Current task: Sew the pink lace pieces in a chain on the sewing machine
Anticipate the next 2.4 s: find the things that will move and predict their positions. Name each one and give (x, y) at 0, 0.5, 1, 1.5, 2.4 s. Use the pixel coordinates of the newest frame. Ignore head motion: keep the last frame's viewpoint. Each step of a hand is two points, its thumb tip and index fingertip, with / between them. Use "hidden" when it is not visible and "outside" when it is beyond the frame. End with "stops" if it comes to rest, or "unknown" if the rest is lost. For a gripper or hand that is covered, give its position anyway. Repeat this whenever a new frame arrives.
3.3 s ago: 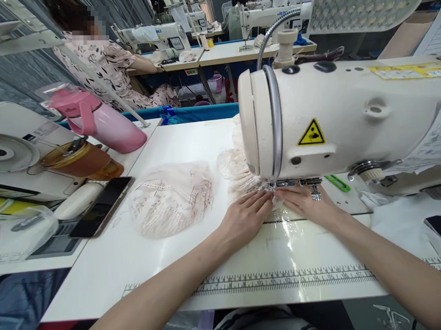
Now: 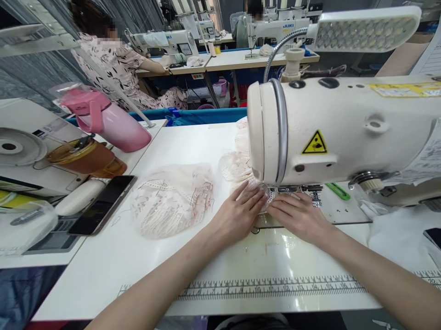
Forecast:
left hand: (260, 210)/(269, 198) (263, 210)/(267, 196) (268, 210)/(271, 196) stops
right hand: (282, 208)/(270, 209) (286, 205)/(272, 207) (283, 201)/(277, 200) (281, 198)/(273, 196) (276, 210)/(272, 195)

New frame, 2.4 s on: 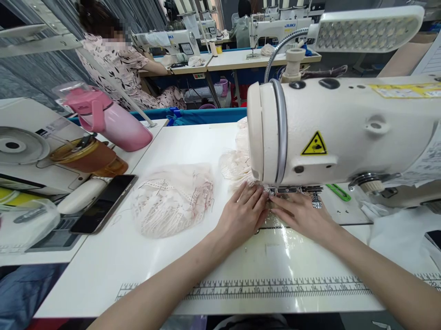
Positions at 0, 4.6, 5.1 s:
pale pink lace piece: (172, 200) (263, 226) (267, 228)
left hand: (268, 208)/(268, 195) (267, 212)/(274, 197) (279, 274)/(277, 239)

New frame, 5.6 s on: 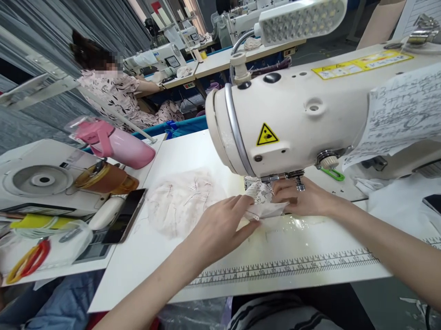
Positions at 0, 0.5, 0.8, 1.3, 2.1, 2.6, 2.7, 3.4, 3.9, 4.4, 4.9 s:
pale pink lace piece: (262, 200) (257, 199) (258, 199) (256, 198) (256, 197) (252, 193) (251, 193) (249, 190) (251, 189) (249, 186) (247, 186)
left hand: (249, 215)/(253, 206) (254, 202)/(261, 207) (259, 212)/(271, 194) (257, 211)/(270, 193) (259, 210)/(271, 195) (248, 208)/(264, 194) (248, 208)/(264, 194) (259, 215)/(264, 189) (264, 214)/(267, 188) (255, 209)/(267, 193) (256, 207)/(265, 197)
right hand: (283, 200)/(278, 206) (281, 198)/(274, 200) (280, 197)/(274, 199) (282, 197)/(275, 198) (279, 193)/(271, 193) (273, 199)/(264, 202) (274, 199)/(264, 202) (277, 197)/(269, 199) (288, 193)/(268, 197) (277, 193)/(269, 192) (273, 198)/(267, 199)

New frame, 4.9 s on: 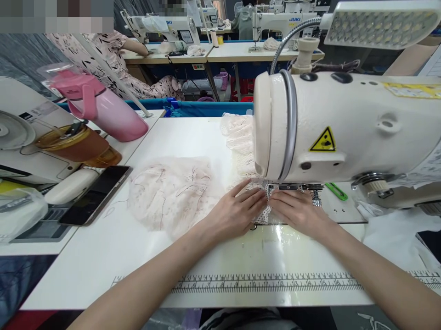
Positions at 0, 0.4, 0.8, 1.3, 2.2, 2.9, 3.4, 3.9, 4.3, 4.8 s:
pale pink lace piece: (252, 187) (250, 186) (250, 187) (251, 185) (257, 189) (252, 184) (251, 181) (251, 180) (248, 179) (247, 178)
left hand: (259, 212)/(269, 203) (265, 216)/(259, 222) (262, 220)/(269, 208) (259, 218)/(268, 197) (266, 220)/(274, 196) (264, 211)/(266, 207) (260, 204)/(264, 200) (267, 207)/(272, 195) (268, 207)/(271, 192) (267, 208)/(271, 197)
right hand: (277, 206)/(270, 205) (273, 222)/(269, 219) (276, 222)/(269, 225) (274, 220)/(267, 225) (281, 207)/(281, 208) (277, 209)/(271, 211) unknown

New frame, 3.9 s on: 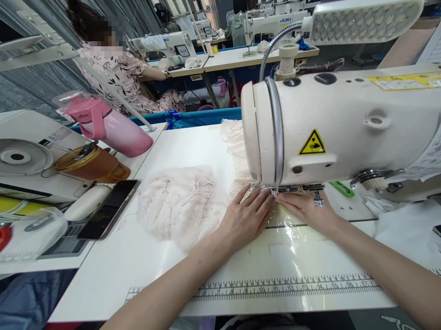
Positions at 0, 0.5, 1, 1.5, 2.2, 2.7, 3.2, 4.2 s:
pale pink lace piece: (196, 210) (196, 210) (196, 210) (196, 210) (196, 210) (196, 210) (197, 211) (275, 253)
left hand: (270, 211)/(274, 198) (271, 210)/(274, 195) (271, 211)/(274, 200) (271, 209)/(275, 195) (270, 209)/(271, 192) (271, 211)/(272, 194) (214, 226)/(217, 230) (270, 206)/(267, 211)
right hand: (285, 199)/(274, 196) (289, 198)/(278, 194) (285, 202)/(277, 196) (287, 204)/(277, 200) (282, 206)/(273, 195) (287, 205)/(278, 191) (287, 200)/(285, 194) (294, 189)/(298, 196)

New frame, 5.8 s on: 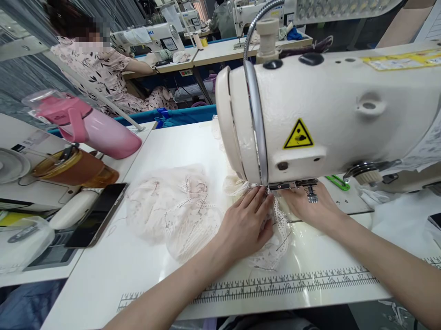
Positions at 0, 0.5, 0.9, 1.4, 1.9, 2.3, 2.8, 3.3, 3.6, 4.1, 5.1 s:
pale pink lace piece: (264, 230) (263, 228) (259, 220) (259, 211) (257, 212) (258, 208) (259, 207) (250, 202) (249, 201) (248, 199) (252, 197)
left hand: (271, 219)/(274, 196) (273, 217)/(275, 195) (278, 276)/(275, 263) (269, 230)/(270, 217) (259, 217)/(267, 221) (269, 227)/(273, 218) (269, 223)/(276, 213) (264, 222)/(268, 215) (254, 220)/(263, 208) (253, 216)/(264, 202) (264, 214)/(272, 197)

